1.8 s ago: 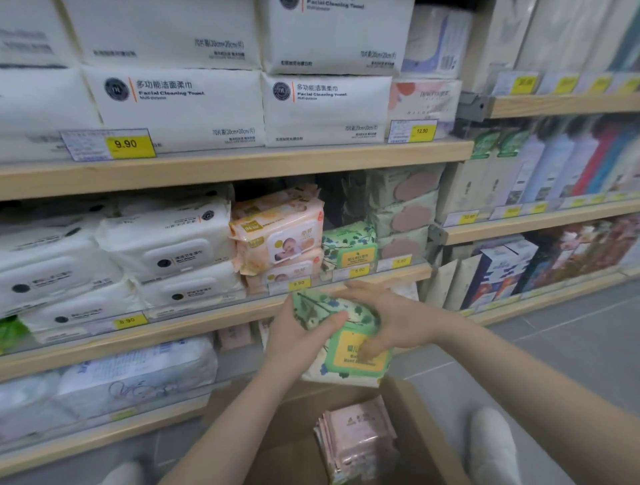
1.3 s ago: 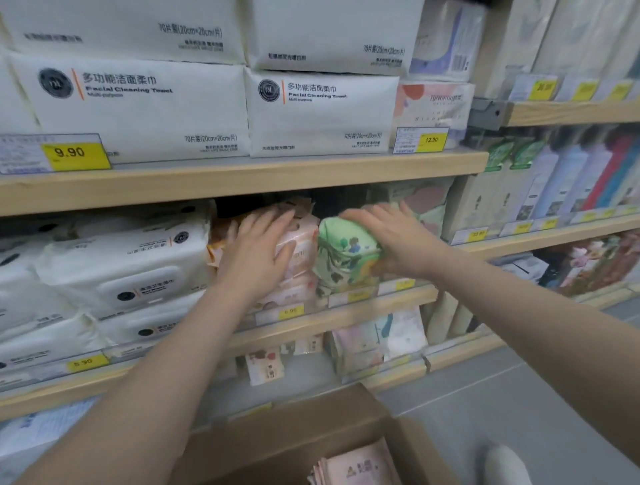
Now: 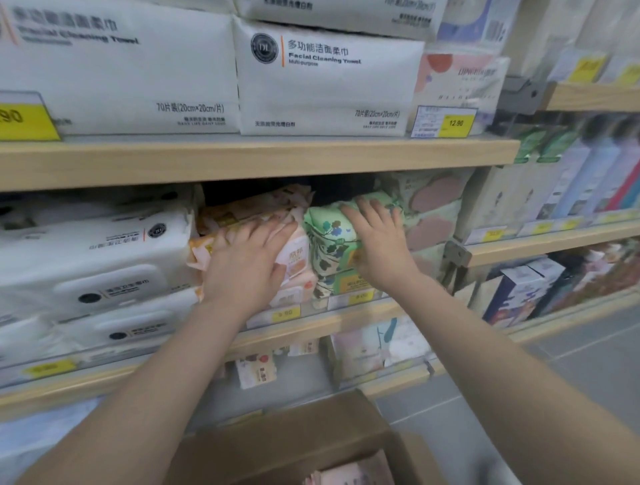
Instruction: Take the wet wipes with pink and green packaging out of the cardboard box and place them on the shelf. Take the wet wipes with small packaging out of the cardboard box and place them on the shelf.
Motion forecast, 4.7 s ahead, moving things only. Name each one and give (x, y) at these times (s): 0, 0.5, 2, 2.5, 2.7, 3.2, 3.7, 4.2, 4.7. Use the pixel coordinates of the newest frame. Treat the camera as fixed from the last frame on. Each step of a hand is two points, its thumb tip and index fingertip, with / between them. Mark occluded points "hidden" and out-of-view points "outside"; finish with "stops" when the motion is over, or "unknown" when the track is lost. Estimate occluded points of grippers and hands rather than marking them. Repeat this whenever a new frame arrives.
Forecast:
green floral wet wipes pack: (345, 238) (349, 235) (360, 231) stops
small pink wipes packet: (358, 474) (358, 474) outside outside outside outside outside (127, 478) (137, 463)
small pink wipes packet: hidden hidden hidden outside outside outside (275, 472) (199, 396) (199, 379)
left hand: (282, 263)/(289, 218) (290, 259)/(290, 218) outside/(261, 459) outside outside outside outside outside outside/(117, 482)
right hand: (360, 253)/(342, 203) (355, 261)/(345, 200) outside outside outside outside (305, 452)/(304, 431) (217, 385)/(219, 372) (209, 391)/(222, 370)

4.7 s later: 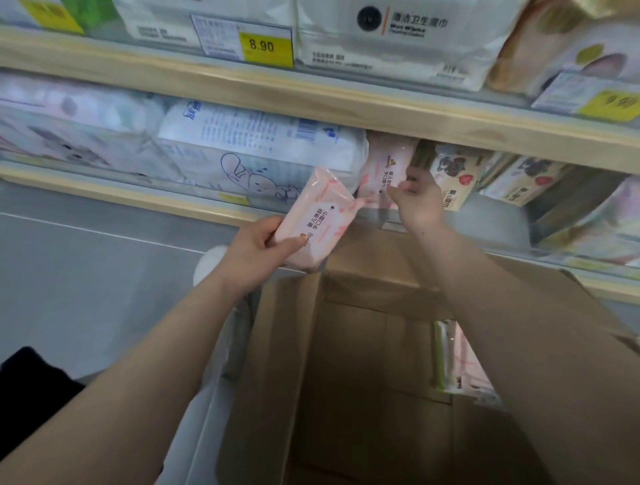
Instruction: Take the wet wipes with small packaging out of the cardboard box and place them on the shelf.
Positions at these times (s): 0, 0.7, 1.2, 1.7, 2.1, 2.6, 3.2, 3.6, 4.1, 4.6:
small pink wipes packet: (320, 219) (367, 192) (391, 180) (391, 176) (387, 167) stops
small pink wipes packet: (386, 168) (411, 151) hidden hidden hidden hidden hidden hidden hidden hidden
small pink wipes packet: (474, 364) (474, 364) (474, 364) (474, 364) (474, 364) (474, 364) (474, 364) (496, 358) (472, 392) (408, 357)
left hand: (304, 240)/(304, 226) (347, 215)/(347, 204) (346, 263)/(344, 236) (346, 262)/(348, 235) (348, 264)/(350, 235) (443, 310)/(438, 283) (426, 323)/(445, 272) (432, 326)/(449, 273) (472, 376)/(465, 324) (398, 360)/(389, 359)
right hand: (391, 188)/(407, 172) (383, 213)/(384, 195) (412, 181)/(411, 176) (389, 196)/(411, 173) (393, 192)/(410, 159) (524, 290)/(530, 262) (508, 374)/(547, 374) (539, 381)/(549, 382) (514, 388)/(532, 399) (523, 388)/(520, 401)

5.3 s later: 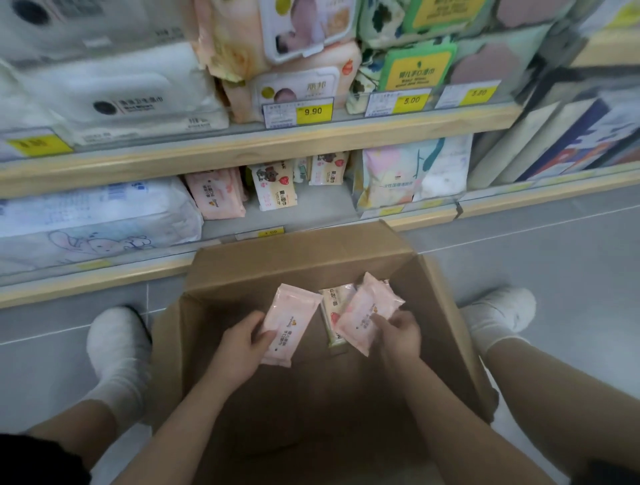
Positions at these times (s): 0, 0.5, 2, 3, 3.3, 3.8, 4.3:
small pink wipes packet: (289, 324) (202, 274) (225, 214) (218, 211) stops
small pink wipes packet: (367, 313) (270, 253) hidden hidden hidden hidden hidden
small beige cartoon wipes packet: (337, 310) (337, 310) (337, 310) (337, 310) (337, 310) (338, 313) (309, 321)
left hand: (274, 329)/(271, 329) (176, 288)/(175, 277) (192, 309)/(196, 276) (261, 297)/(267, 258) (265, 300)/(267, 262) (265, 300)/(266, 263) (291, 324)/(274, 313)
right hand: (370, 319)/(383, 323) (305, 251)/(311, 241) (239, 216)/(235, 211) (347, 270)/(347, 265) (368, 314)/(372, 312) (354, 315)/(357, 315) (319, 334)/(323, 316)

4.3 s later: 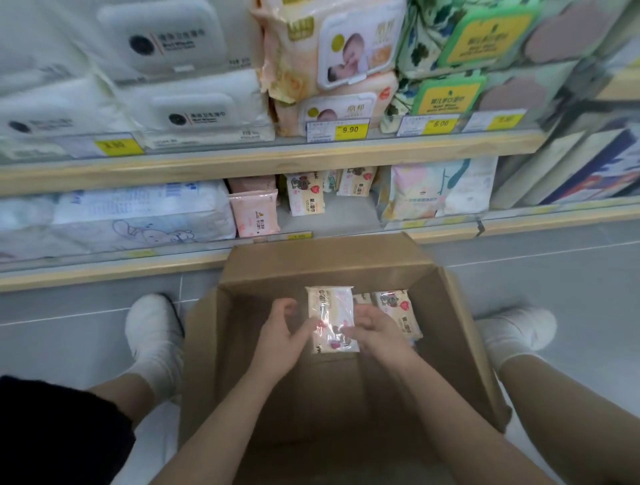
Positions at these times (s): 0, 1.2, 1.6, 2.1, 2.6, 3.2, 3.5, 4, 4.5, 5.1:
small beige cartoon wipes packet: (332, 319) (292, 313) (283, 287) (260, 254) (256, 251) (301, 232) (312, 199) (310, 204) stops
small beige cartoon wipes packet: (364, 301) (366, 318) (364, 267) (313, 206) (310, 196) (303, 185) hidden hidden hidden hidden
left hand: (315, 320)/(300, 308) (279, 317)/(275, 314) (268, 289)/(263, 288) (244, 254)/(241, 251) (239, 252)/(237, 250) (286, 235)/(281, 231) (271, 271)/(273, 267) (279, 274)/(282, 267) (317, 305)/(317, 263) (316, 298)/(318, 258)
right hand: (341, 331)/(345, 316) (384, 314)/(384, 313) (387, 266)/(383, 272) (340, 209)/(333, 214) (320, 205)/(321, 202) (312, 243)/(307, 237) (321, 206)/(323, 212) (352, 212)/(352, 207) (399, 314)/(395, 314) (409, 320)/(413, 316)

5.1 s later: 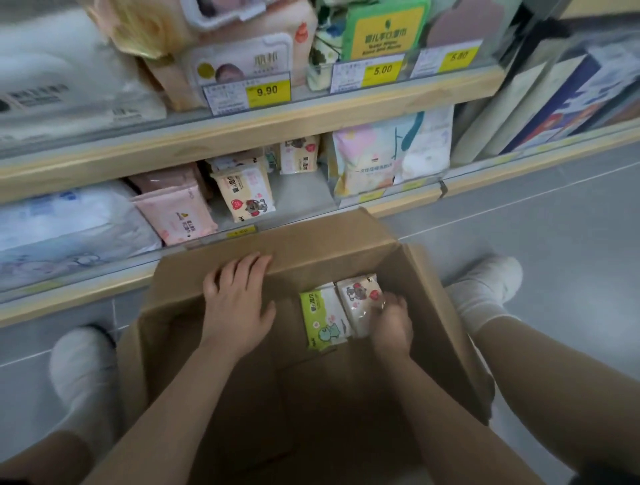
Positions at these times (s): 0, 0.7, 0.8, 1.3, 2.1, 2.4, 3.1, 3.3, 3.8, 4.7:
small beige cartoon wipes packet: (362, 304) (286, 336) (279, 336) (279, 335) (235, 270) (241, 258) (246, 254) (252, 248) (289, 198) (295, 173)
small blue panda wipes packet: hidden (362, 304) (362, 304) (361, 303) (315, 203) (303, 176) (290, 153) stops
left hand: (269, 304)/(264, 257) (275, 335)/(278, 329) (269, 336)/(271, 331) (270, 333)/(270, 327) (222, 269)/(223, 260) (226, 252)/(229, 242) (233, 247)/(237, 238) (240, 243)/(242, 235) (265, 267)/(249, 237) (250, 280)/(242, 255)
right hand: (379, 304)/(383, 298) (324, 327)/(322, 323) (349, 322)/(348, 318) (363, 325)/(384, 297) (329, 216)/(330, 211) (318, 185)/(315, 189) (308, 180)/(314, 168) (297, 200)/(295, 189) (311, 201)/(308, 201) (313, 184)/(305, 181)

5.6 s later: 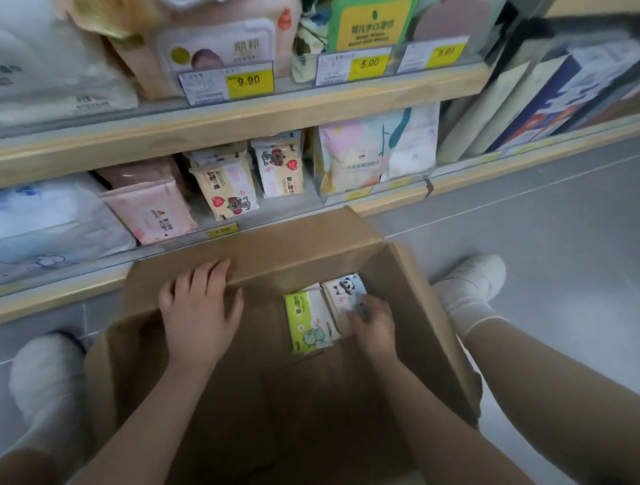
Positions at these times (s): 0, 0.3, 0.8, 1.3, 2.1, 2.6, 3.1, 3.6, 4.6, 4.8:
small blue panda wipes packet: (347, 300) (345, 301) (338, 293) (295, 317) (264, 324) (263, 311) (223, 279) (157, 269) (201, 252) (223, 249)
small beige cartoon wipes packet: hidden hidden hidden (345, 302) (344, 302) (346, 297) (326, 227) (227, 181) (190, 183) (190, 183)
left hand: (235, 291)/(221, 263) (234, 287)/(218, 259) (248, 305)/(233, 267) (285, 319)/(286, 303) (256, 326)/(256, 320) (254, 313)/(254, 306) (209, 284)/(210, 271) (141, 270)/(145, 257) (185, 255)/(190, 240) (206, 260)/(208, 247)
right hand: (350, 314)/(359, 299) (347, 312)/(365, 290) (343, 313)/(347, 301) (310, 330)/(313, 324) (347, 314)/(359, 305) (355, 306)/(362, 303) (336, 245)/(346, 240) (250, 192)/(256, 195) (225, 260)/(223, 247) (246, 258)/(243, 246)

